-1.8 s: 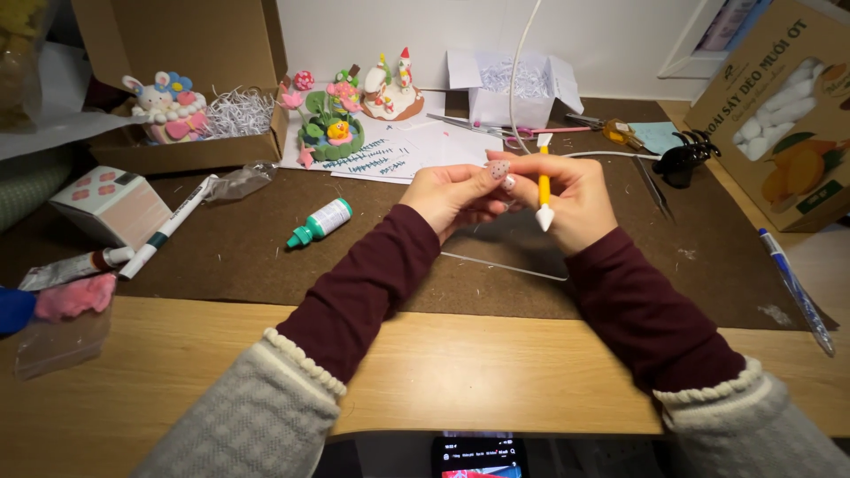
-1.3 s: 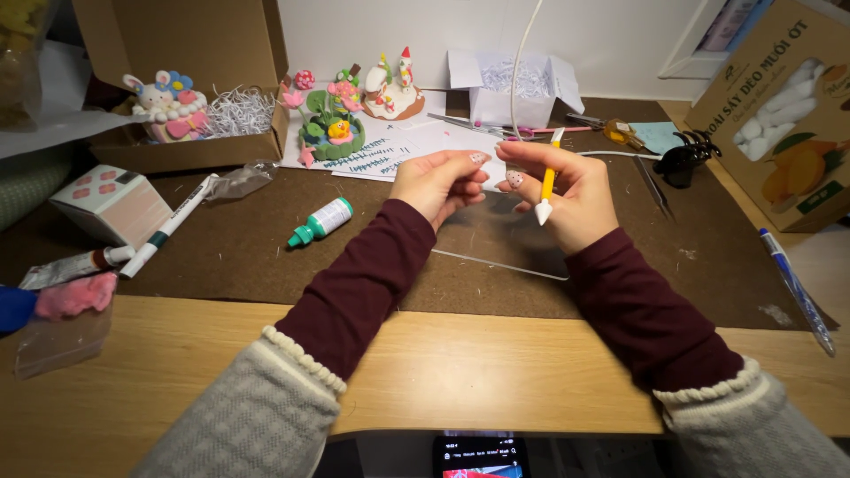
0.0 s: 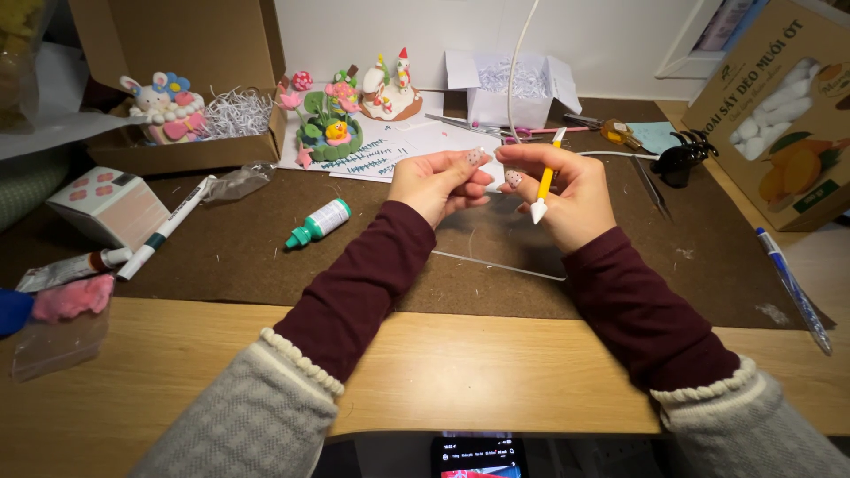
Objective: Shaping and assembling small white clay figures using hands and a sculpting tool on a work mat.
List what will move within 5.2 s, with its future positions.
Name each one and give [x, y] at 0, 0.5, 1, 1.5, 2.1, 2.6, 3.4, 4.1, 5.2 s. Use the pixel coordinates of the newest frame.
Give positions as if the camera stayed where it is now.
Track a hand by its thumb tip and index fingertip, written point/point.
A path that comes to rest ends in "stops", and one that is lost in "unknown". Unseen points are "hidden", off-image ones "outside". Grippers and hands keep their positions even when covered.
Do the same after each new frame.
small white clay piece: [493, 175] [493, 178] [494, 176] [498, 182] [495, 178] [495, 180] [492, 175] [482, 163] [476, 157]
left hand: [477, 157]/[484, 158] [476, 166]/[479, 154] [482, 160]/[486, 166] [500, 165]/[499, 154] [482, 161]/[487, 146] [485, 163]/[483, 153] [479, 163]/[481, 157] stops

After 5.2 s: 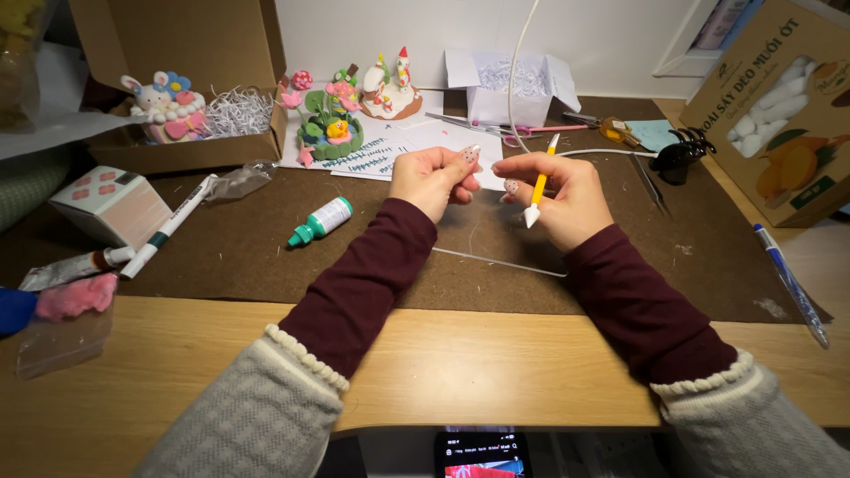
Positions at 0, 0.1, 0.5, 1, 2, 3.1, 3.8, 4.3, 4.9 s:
small white clay piece: [475, 154] [475, 154] [494, 163] [476, 156] [495, 185] [503, 157] [502, 158] [494, 162] [498, 172]
left hand: [473, 156]/[475, 168] [472, 155]/[476, 172] [492, 159]/[492, 164] [473, 161]/[479, 146] [488, 169]/[489, 159] [499, 157]/[509, 166] [498, 158]/[508, 170] [492, 162]/[493, 171] [488, 170]/[490, 162]
right hand: [508, 184]/[499, 161] [508, 187]/[498, 163] [504, 188]/[495, 164] [505, 187]/[495, 164] [500, 187]/[491, 167] [511, 156]/[502, 145] [508, 162]/[500, 152] [505, 174]/[500, 143] [514, 168]/[508, 142]

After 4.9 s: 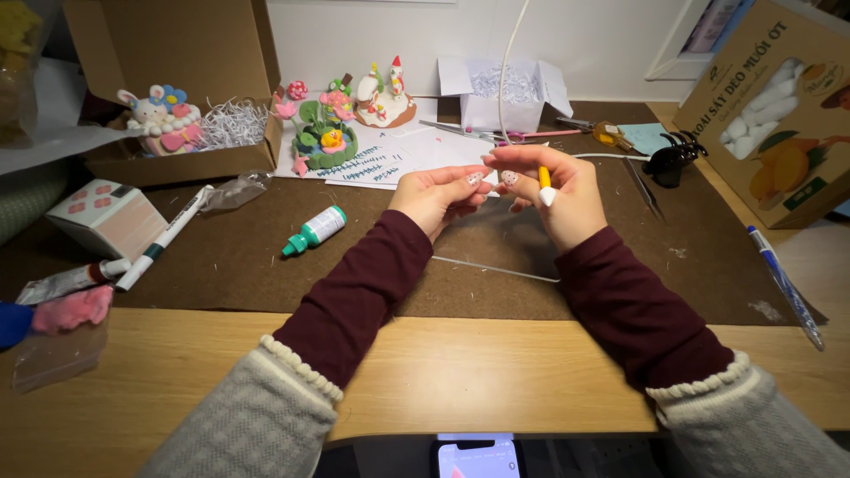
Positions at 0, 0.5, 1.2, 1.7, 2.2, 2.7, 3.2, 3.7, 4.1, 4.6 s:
yellow sculpting tool with white tips: [545, 177] [545, 175] [548, 176] [546, 177] [603, 170] [591, 216] stops
small white clay piece: [491, 179] [491, 184] [479, 170] [488, 195] [493, 231] [490, 230] hidden hidden hidden hidden
left hand: [482, 178]/[484, 169] [481, 183]/[485, 173] [478, 170]/[479, 189] [482, 187]/[487, 180] [502, 236]/[494, 229] [488, 253]/[470, 203] [473, 245]/[471, 204] stops
right hand: [507, 176]/[500, 150] [508, 176]/[500, 151] [509, 177]/[502, 150] [508, 177]/[502, 151] [595, 179]/[578, 160] [543, 243]/[513, 210] [483, 234]/[485, 203] [484, 253]/[483, 223] [488, 247]/[496, 224] [482, 254]/[487, 231]

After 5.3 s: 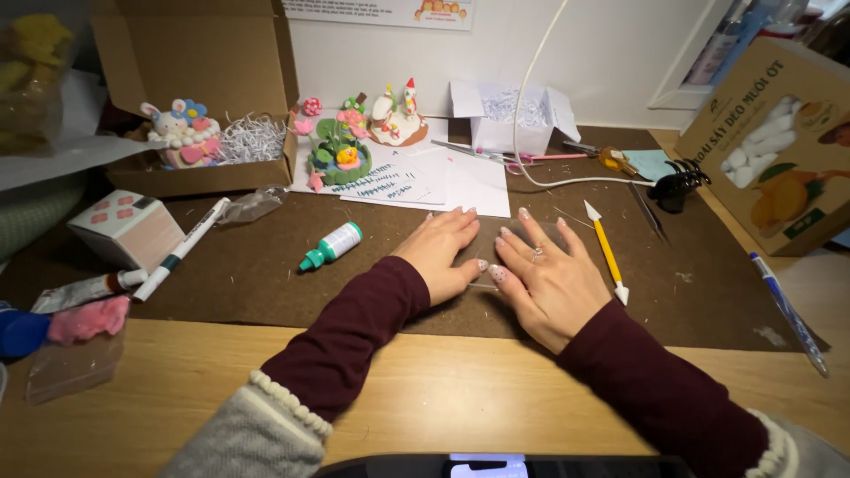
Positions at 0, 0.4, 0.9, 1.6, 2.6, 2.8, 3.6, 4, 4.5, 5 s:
right hand: [493, 272]/[496, 244] [506, 262]/[506, 240] [502, 268]/[500, 243] [500, 266]/[499, 242] [523, 261]/[513, 242] [534, 254]/[531, 248] [527, 250]/[525, 245] [498, 274]/[500, 247] [494, 278]/[495, 247] [499, 271]/[499, 243]

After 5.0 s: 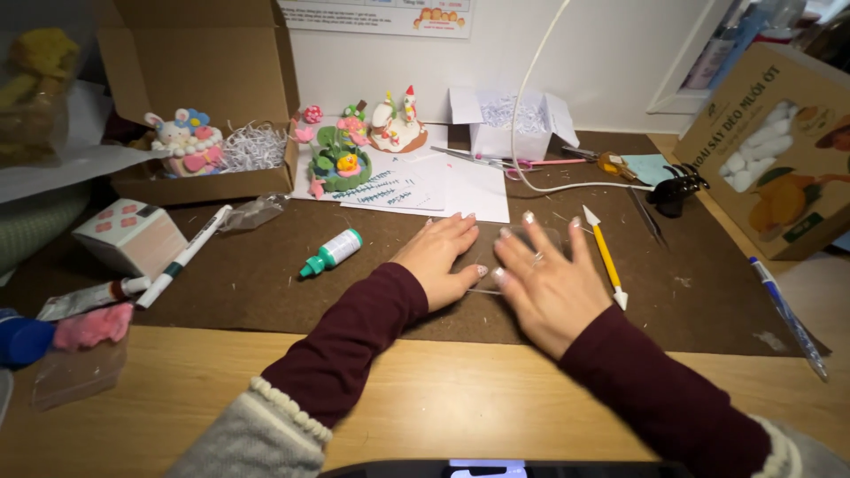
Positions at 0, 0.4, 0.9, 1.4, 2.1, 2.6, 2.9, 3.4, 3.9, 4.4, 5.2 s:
right hand: [497, 276]/[497, 248] [504, 262]/[509, 237] [495, 278]/[501, 241] [499, 270]/[506, 237] [502, 263]/[514, 231] [508, 263]/[505, 232] [509, 262]/[512, 232] [506, 260]/[510, 228] [499, 267]/[503, 232] [497, 273]/[498, 241] [504, 272]/[502, 244]

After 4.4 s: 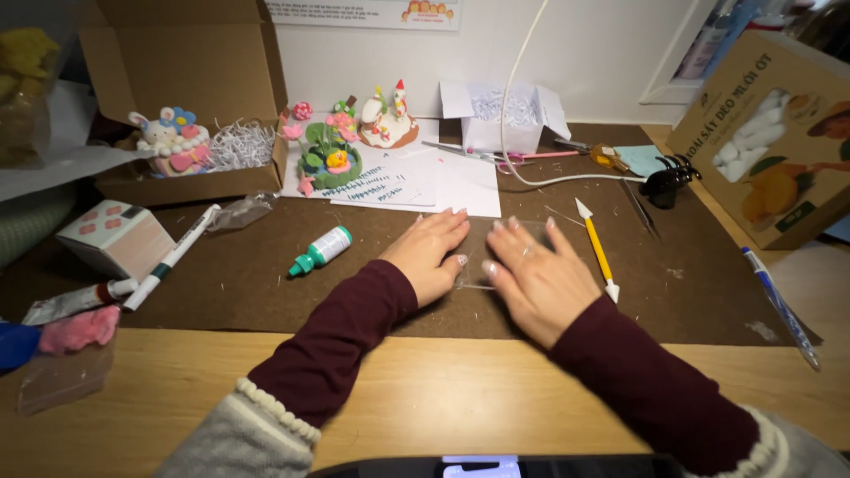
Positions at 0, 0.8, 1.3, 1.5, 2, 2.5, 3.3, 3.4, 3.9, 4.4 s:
small white clay piece: hidden hidden [502, 245] [502, 245] [502, 247] [474, 217] [479, 203] [477, 205] [459, 198] [464, 197]
left hand: [462, 259]/[470, 224] [461, 259]/[471, 225] [467, 251]/[473, 219] [468, 204]/[476, 197] [454, 235]/[465, 216] [473, 198]/[490, 201] [476, 199]/[487, 211] [472, 200]/[482, 215] [456, 197]/[469, 196] [460, 194]/[464, 212]
right hand: [488, 268]/[489, 237] [495, 267]/[494, 239] [520, 242]/[495, 203] [488, 222]/[467, 172] [516, 242]/[511, 225] [480, 224]/[482, 218] [487, 201]/[484, 196] [481, 205]/[480, 200] [507, 185]/[498, 169] [497, 198]/[487, 187]

